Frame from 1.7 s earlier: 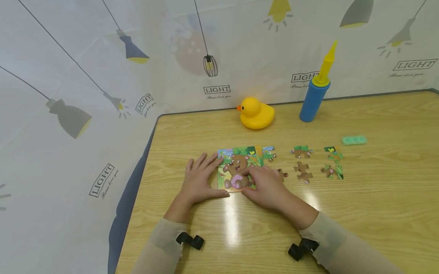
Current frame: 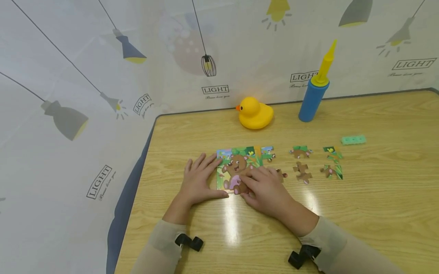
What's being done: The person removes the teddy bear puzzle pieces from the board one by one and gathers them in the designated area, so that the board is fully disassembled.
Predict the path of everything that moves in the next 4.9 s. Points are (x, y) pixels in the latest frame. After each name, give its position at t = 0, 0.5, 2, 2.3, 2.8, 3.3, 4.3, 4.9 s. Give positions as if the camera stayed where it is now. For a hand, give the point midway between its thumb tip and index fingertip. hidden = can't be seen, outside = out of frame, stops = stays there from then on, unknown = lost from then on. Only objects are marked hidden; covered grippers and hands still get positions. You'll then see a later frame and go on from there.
pink and brown bear belly puzzle piece: (238, 184) (238, 186) (276, 189) (292, 192) (302, 197) (300, 199) (305, 197) (305, 197)
right hand: (239, 183) (239, 185) (274, 187) (289, 189) (299, 195) (299, 196) (298, 182) (263, 158)

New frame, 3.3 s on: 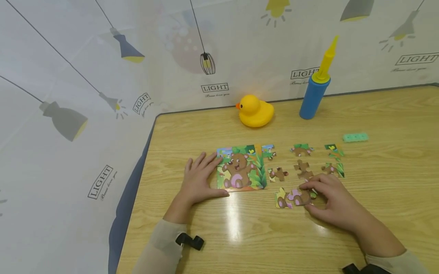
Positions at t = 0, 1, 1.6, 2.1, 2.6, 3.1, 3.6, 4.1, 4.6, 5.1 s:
green leafy corner puzzle piece: (258, 180) (258, 180) (258, 180) (258, 180) (258, 179) (257, 178) (256, 178) (253, 178) (257, 174) (305, 186)
right hand: (299, 195) (299, 180) (263, 156) (256, 167) (256, 179) (255, 178) (254, 179) (250, 178) (257, 173) (302, 187)

